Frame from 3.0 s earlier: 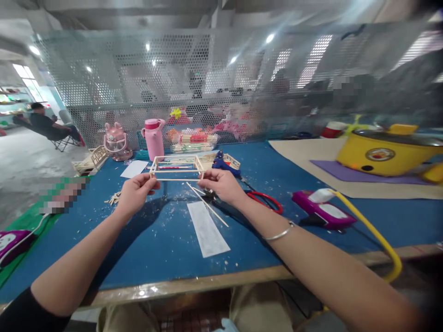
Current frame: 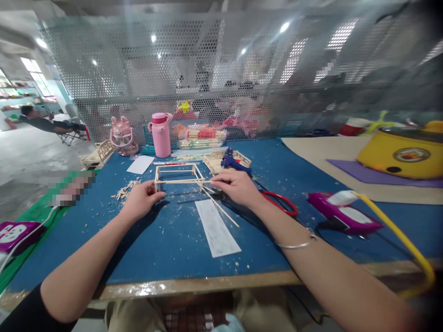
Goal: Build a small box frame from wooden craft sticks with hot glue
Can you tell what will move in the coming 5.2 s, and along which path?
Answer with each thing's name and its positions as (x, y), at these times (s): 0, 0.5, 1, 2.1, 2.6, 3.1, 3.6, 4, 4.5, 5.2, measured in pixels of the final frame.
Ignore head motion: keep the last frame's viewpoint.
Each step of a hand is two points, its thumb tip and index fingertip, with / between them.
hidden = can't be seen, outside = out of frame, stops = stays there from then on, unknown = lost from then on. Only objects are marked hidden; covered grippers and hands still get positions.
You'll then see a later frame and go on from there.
thin wooden stick: (183, 182) (206, 173) (182, 193) (178, 176) (184, 185) (192, 194) hidden hidden hidden hidden
scissors with red and yellow handles: (271, 202) (271, 202) (260, 198) (275, 174) (212, 195) (212, 200) (215, 202) (215, 203) (217, 205) (210, 199)
left hand: (167, 193)/(164, 188) (186, 177)/(188, 169) (190, 183)/(187, 179) (181, 174)/(188, 179) (184, 180)/(189, 191) (191, 189)/(194, 200) (193, 194)/(197, 208) (193, 195)/(196, 209) (194, 197)/(200, 210) (189, 192)/(191, 205)
right hand: (211, 182)/(210, 184) (214, 182)/(213, 188) (245, 192)/(252, 194) (259, 183)/(251, 173) (198, 207)/(198, 189) (195, 214)/(196, 189) (200, 223)/(191, 194) (203, 229)/(194, 196) (205, 221)/(196, 200) (191, 208)/(204, 198)

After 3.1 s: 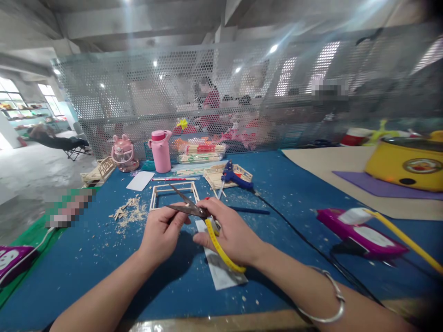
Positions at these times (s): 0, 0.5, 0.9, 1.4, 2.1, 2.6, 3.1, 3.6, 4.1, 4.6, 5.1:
scissors with red and yellow handles: (209, 223) (210, 228) (211, 229) (213, 231) (207, 222) stops
left hand: (188, 210)/(192, 222) (189, 216)/(194, 232) (189, 218)/(194, 233) (190, 221)/(197, 233) (185, 213)/(188, 228) (185, 213)/(188, 229) (185, 209)/(192, 218) (187, 212)/(194, 219) (187, 214)/(191, 226) (185, 217)/(194, 225) (183, 220)/(192, 229)
right hand: (192, 238)/(193, 210) (197, 251)/(188, 216) (200, 258)/(191, 217) (203, 248)/(194, 222) (188, 231)/(203, 218) (190, 230)/(203, 223) (188, 230)/(199, 218) (191, 234)/(203, 219) (191, 237)/(200, 216) (191, 245)/(202, 212) (194, 242)/(205, 212)

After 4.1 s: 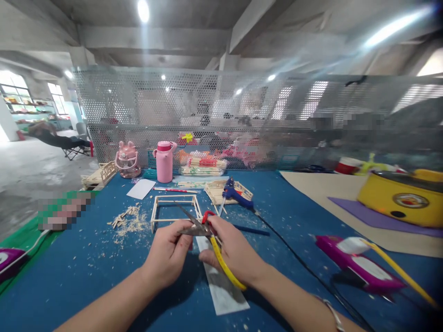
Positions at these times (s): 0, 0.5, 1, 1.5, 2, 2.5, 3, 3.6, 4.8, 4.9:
right hand: (193, 254)/(202, 232) (194, 263)/(205, 228) (197, 260)/(208, 228) (198, 264)/(210, 229) (195, 264)/(210, 237) (196, 252)/(212, 238) (195, 262)/(210, 236) (196, 269)/(206, 238) (195, 255)/(210, 244) (196, 253)/(208, 244)

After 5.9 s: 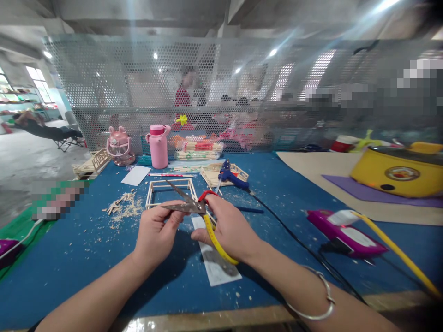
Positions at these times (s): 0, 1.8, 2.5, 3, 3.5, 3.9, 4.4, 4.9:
thin wooden stick: hidden (171, 245) (179, 192) (196, 181) (199, 186) (176, 184) stops
scissors with red and yellow handles: (205, 214) (280, 239) (261, 222) stops
left hand: (182, 208)/(189, 209) (180, 197)/(180, 203) (168, 182)/(169, 184) (152, 218)/(148, 191) (156, 195)/(152, 186) (156, 198)/(151, 187) (159, 202)/(157, 198) (160, 203)/(159, 202)
right hand: (186, 230)/(203, 214) (278, 247)/(284, 250) (186, 199)/(187, 207) (199, 187)/(202, 195) (202, 181)/(208, 189) (202, 187)/(195, 186) (191, 195)/(183, 197) (190, 195)/(181, 197)

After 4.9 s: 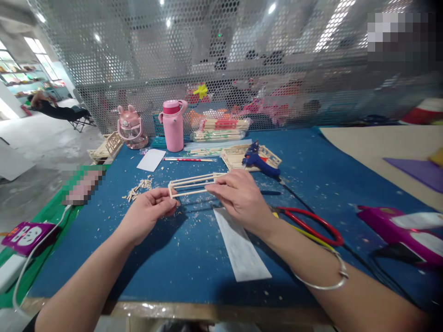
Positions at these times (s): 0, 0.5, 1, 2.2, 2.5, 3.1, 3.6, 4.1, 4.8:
wooden stick box frame: (196, 185) (196, 186) (202, 185) (198, 186) (199, 186) (199, 182) (196, 172) (194, 182) (195, 190)
left hand: (181, 199)/(179, 195) (181, 196)/(179, 203) (181, 198)/(177, 208) (177, 198)/(175, 203) (178, 197)/(175, 203) (169, 184)/(175, 189) (172, 193)/(170, 188) (167, 187)/(168, 184) (162, 184)/(164, 185)
right hand: (215, 189)/(203, 191) (215, 189)/(203, 191) (241, 187)/(238, 168) (225, 179)/(228, 183) (225, 179)/(227, 182) (227, 180)/(225, 181) (226, 185)/(221, 178) (227, 191)/(218, 179) (227, 194)/(219, 182)

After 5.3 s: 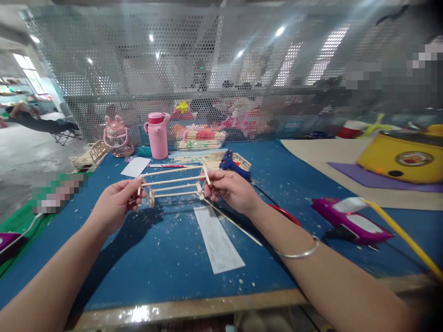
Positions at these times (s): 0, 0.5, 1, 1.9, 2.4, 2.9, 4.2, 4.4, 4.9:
wooden stick box frame: (175, 184) (176, 173) (172, 186) (171, 186) (171, 183) (171, 184) (173, 182) stops
left hand: (146, 180)/(144, 187) (157, 195)/(155, 195) (151, 205)/(143, 195) (151, 201)/(150, 186) (150, 194)/(146, 182) (150, 196)/(146, 185) (156, 194)/(152, 199) (155, 195)/(151, 200) (157, 195)/(152, 203)
right hand: (207, 183)/(197, 181) (205, 187)/(198, 181) (206, 199)/(204, 198) (213, 197)/(210, 199) (210, 190)/(204, 183) (234, 213)/(231, 195) (196, 189)/(199, 191) stops

